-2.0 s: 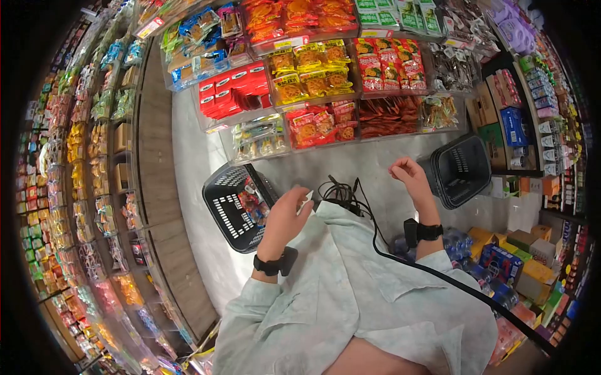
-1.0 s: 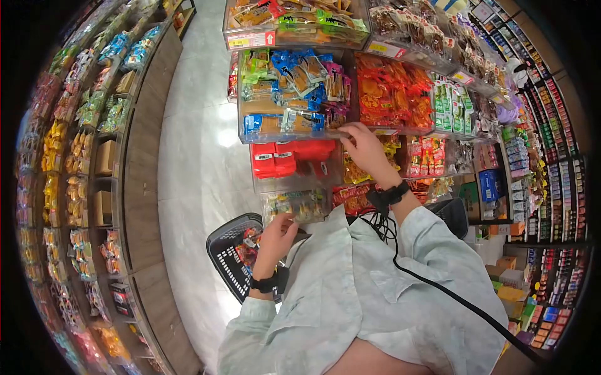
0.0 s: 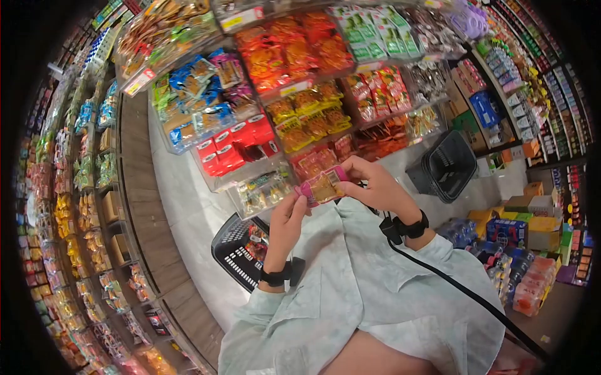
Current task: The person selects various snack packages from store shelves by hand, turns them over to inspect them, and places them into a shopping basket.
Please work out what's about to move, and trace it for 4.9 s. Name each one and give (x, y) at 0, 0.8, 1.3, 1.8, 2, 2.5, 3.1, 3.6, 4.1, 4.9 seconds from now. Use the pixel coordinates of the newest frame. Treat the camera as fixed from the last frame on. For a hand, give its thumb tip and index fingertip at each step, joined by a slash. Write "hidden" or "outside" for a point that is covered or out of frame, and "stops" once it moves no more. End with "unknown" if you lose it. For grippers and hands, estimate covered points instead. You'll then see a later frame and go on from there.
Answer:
pink-edged clear snack packet: (322, 187) (379, 245) (376, 304) (396, 306) (426, 281) (449, 263) (416, 292) (360, 334) (321, 335) (220, 283)
left hand: (304, 197)/(310, 201) (370, 263)/(369, 267) (367, 314)/(357, 310) (387, 313)/(381, 309) (419, 292)/(414, 289) (445, 273)/(439, 263) (414, 299)/(405, 295) (363, 337)/(351, 336) (328, 341)/(312, 341) (243, 315)/(233, 312)
right hand: (340, 185)/(341, 176) (390, 244)/(385, 235) (385, 314)/(378, 299) (409, 315)/(398, 307) (434, 287)/(426, 279) (455, 268)/(448, 262) (421, 297)/(412, 291) (370, 336)/(356, 332) (332, 334)/(311, 323) (248, 294)/(234, 287)

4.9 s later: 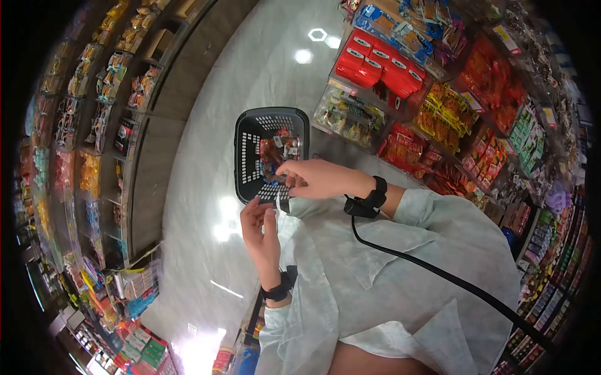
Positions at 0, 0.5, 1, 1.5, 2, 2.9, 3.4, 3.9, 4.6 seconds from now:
green and white snack packet: hidden hidden hidden hidden hidden (519, 144) (519, 144) (523, 144) (499, 189)
left hand: (269, 211)/(257, 198) (240, 221)/(241, 214) (253, 249)/(254, 244) (332, 259)/(331, 245) (419, 275)/(431, 261) (479, 157)/(478, 143) (517, 163)/(523, 144) (522, 167)/(527, 149) (502, 204)/(509, 181)
right hand: (292, 194)/(281, 174) (292, 210)/(291, 194) (315, 261)/(317, 247) (397, 275)/(401, 263) (428, 283)/(431, 273) (487, 231)/(488, 223) (524, 172)/(526, 161) (523, 148)/(522, 137) (499, 212)/(502, 205)

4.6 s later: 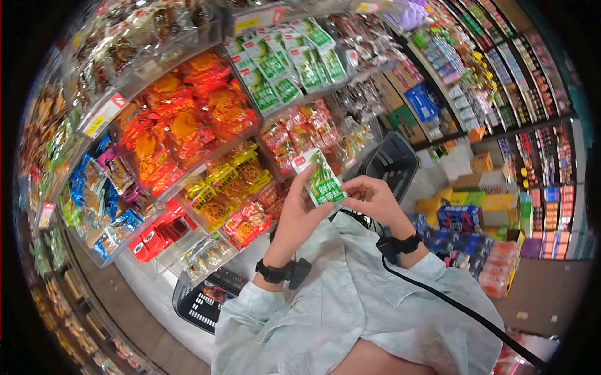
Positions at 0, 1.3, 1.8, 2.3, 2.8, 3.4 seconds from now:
green and white snack packet: (318, 178) (373, 295) (334, 354) outside outside hidden
left hand: (331, 206)/(313, 165) (382, 309)/(379, 301) (346, 363)/(341, 361) outside outside (245, 352)/(239, 347)
right hand: (344, 203)/(340, 188) (393, 305)/(388, 302) (356, 363)/(350, 362) outside outside (244, 340)/(233, 337)

